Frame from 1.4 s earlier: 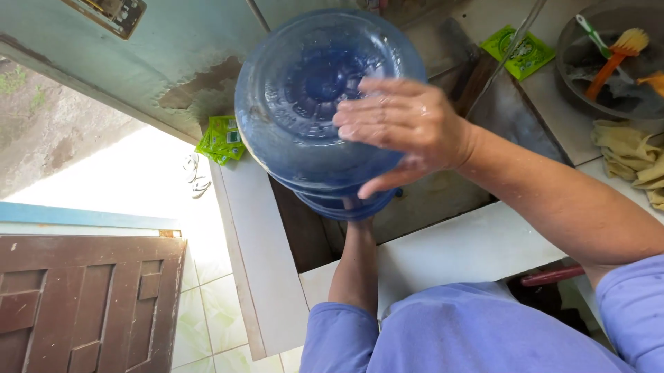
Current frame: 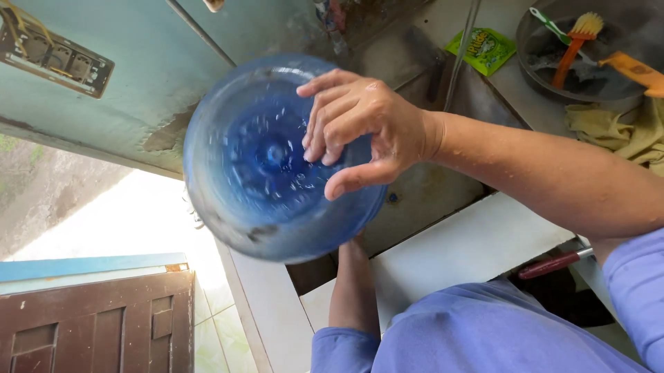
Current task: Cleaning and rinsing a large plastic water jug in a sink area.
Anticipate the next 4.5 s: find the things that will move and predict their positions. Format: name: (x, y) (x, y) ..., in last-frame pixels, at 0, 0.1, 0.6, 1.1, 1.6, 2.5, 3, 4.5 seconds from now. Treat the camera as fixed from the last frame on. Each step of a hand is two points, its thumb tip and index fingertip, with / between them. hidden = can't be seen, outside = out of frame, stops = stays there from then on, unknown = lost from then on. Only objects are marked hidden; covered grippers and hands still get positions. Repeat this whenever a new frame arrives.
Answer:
large blue plastic water jug: (287, 159) (289, 155) (299, 116) (319, 133) (418, 135) (452, 167) (448, 167) (446, 165)
left hand: (333, 191)/(350, 175) (331, 192)/(347, 176) (336, 196)/(353, 181) (340, 190)/(356, 176) (302, 197)/(325, 183) (473, 154)/(452, 135) (471, 159)/(441, 135) (468, 161)/(435, 136)
right hand: (333, 200)/(341, 167) (333, 170)/(348, 154) (324, 136)/(354, 124) (374, 135)/(395, 138) (535, 91)/(510, 92) (481, 141)/(495, 143) (472, 149)/(496, 139) (468, 148)/(494, 137)

